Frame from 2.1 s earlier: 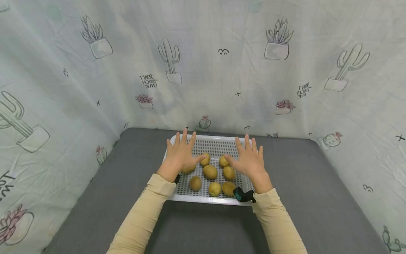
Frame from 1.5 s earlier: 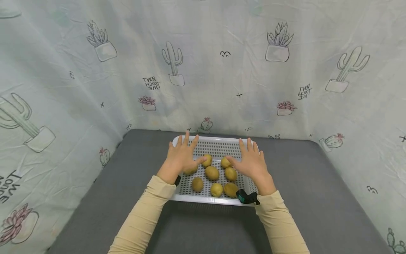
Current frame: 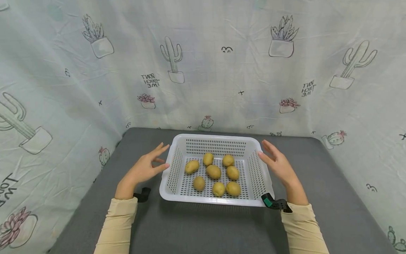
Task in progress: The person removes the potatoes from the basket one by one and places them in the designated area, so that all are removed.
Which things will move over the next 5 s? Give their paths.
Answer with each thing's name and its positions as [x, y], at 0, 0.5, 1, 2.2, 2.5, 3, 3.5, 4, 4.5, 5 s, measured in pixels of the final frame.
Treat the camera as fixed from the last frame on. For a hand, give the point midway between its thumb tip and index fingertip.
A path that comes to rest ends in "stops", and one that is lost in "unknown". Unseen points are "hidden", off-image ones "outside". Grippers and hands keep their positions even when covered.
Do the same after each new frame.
left hand: [166, 156] [166, 162] [166, 163] [166, 169] stops
right hand: [261, 147] [260, 149] [258, 150] [248, 144] unknown

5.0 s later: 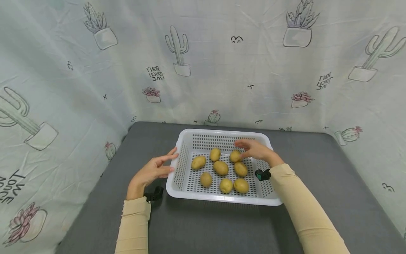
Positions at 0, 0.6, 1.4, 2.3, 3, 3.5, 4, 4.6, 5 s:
small yellow potato: [235, 157] [235, 157] [236, 157] [236, 159] [237, 159] [236, 156] [235, 154] [235, 151] [237, 147]
right hand: [235, 150] [234, 153] [234, 156] [234, 159] [235, 159] [233, 157] [232, 154] [232, 152] [233, 148]

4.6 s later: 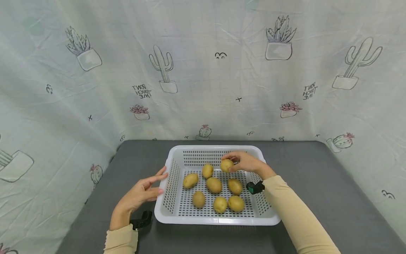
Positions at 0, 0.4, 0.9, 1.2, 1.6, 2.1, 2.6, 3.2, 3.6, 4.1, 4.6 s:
small yellow potato: [226, 165] [228, 161] [232, 155] [237, 153] [242, 152] [245, 151] [250, 151] [267, 151] [277, 156] [282, 162] [279, 171]
right hand: [223, 166] [224, 162] [229, 155] [234, 153] [240, 151] [243, 150] [249, 150] [266, 150] [277, 154] [281, 163] [278, 171]

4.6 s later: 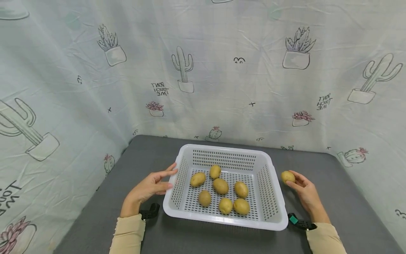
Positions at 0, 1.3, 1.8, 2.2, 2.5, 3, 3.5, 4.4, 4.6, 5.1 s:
right hand: [287, 178] [285, 179] [286, 179] [290, 179] [292, 179] [297, 177] [301, 162] [265, 152] [256, 151] [238, 155]

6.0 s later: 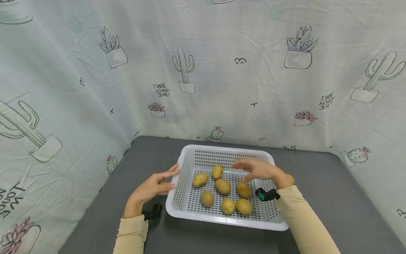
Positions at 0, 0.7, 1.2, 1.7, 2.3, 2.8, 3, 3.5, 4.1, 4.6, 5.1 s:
oval yellow potato: [244, 190] [244, 190] [244, 190] [243, 190] [243, 189] [240, 182] [240, 179] [240, 173] [242, 165] [247, 161] [252, 161]
right hand: [235, 175] [238, 187] [240, 192] [240, 192] [239, 192] [236, 183] [236, 181] [235, 174] [238, 165] [244, 160] [250, 161]

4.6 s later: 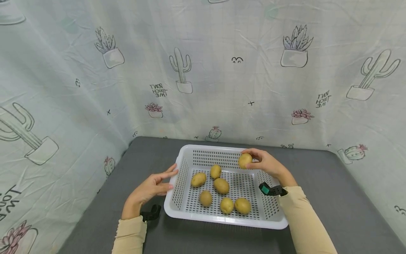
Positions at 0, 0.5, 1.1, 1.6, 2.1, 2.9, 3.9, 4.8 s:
oval yellow potato: [245, 161] [250, 161] [257, 160] [268, 158] [280, 159] [301, 170] [303, 182] [303, 181]
right hand: [242, 160] [248, 160] [256, 159] [266, 157] [279, 158] [300, 168] [303, 181] [305, 180]

